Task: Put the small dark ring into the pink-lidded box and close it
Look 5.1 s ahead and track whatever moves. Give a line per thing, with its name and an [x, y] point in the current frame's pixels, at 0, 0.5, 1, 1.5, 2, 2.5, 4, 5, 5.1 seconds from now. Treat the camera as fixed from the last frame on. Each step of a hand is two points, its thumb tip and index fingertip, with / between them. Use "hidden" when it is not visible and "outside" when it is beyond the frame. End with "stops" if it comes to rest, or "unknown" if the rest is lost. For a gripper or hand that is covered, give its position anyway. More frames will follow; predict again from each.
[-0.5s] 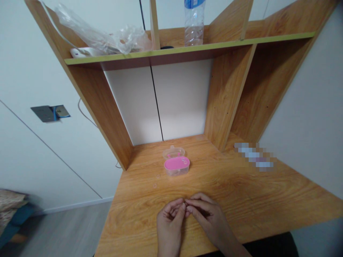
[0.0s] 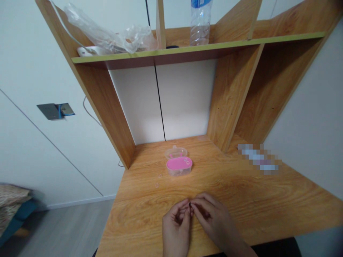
small dark ring: [190, 203] [184, 160] [180, 162] stops
left hand: [193, 208]/[191, 201] [190, 205]/[185, 196] [190, 205]/[184, 194] [188, 203]/[186, 199] [188, 203]/[186, 199] [188, 203]/[186, 200] [167, 200]/[173, 192] [168, 199]/[175, 189] [168, 199]/[175, 190]
right hand: [195, 207]/[191, 207] [185, 160]/[185, 162] [180, 160]/[181, 159] [154, 172]/[154, 167] [154, 174]/[151, 169] [153, 180]/[153, 178] [184, 197]/[180, 192] [183, 196]/[181, 198] [183, 195]/[182, 198]

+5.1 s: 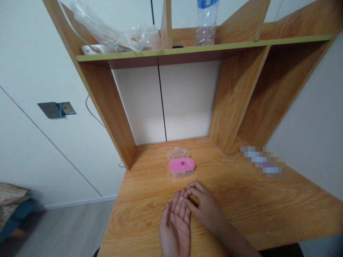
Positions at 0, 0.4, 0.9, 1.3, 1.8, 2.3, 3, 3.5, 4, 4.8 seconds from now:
thin silver ring: [182, 200] [183, 198] [192, 194] [198, 193] [199, 196] [196, 196] [182, 197] [186, 196] hidden hidden
right hand: [186, 198]/[185, 201] [187, 197]/[185, 200] [192, 193]/[196, 197] [203, 193]/[200, 188] [219, 194]/[201, 188] [211, 200]/[201, 190] [187, 221]/[187, 195] [187, 193]/[186, 197] [183, 194]/[185, 198] [174, 161]/[175, 160]

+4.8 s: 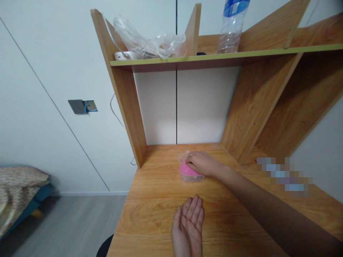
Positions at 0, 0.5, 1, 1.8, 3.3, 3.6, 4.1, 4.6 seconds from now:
small dark ring: [194, 168] [194, 168] [194, 169] [198, 179] hidden hidden hidden hidden
clear oval box with pink top: [191, 173] [191, 173] [193, 172] [197, 182] [194, 184] stops
thin silver ring: hidden [186, 170] [186, 172] [190, 182] hidden hidden hidden hidden
left hand: [179, 206]/[192, 198] [179, 207]/[191, 198] [178, 206]/[192, 198] [175, 206]/[188, 195] [180, 208]/[187, 197] [183, 208]/[185, 193] [185, 209]/[187, 194] [184, 209]/[189, 198]
right hand: [186, 164]/[187, 164] [204, 185]/[191, 150] [201, 182]/[192, 149] [207, 187]/[202, 158] [198, 198]/[196, 185] [196, 198]/[191, 182] [195, 195]/[191, 181] [203, 194]/[194, 178]

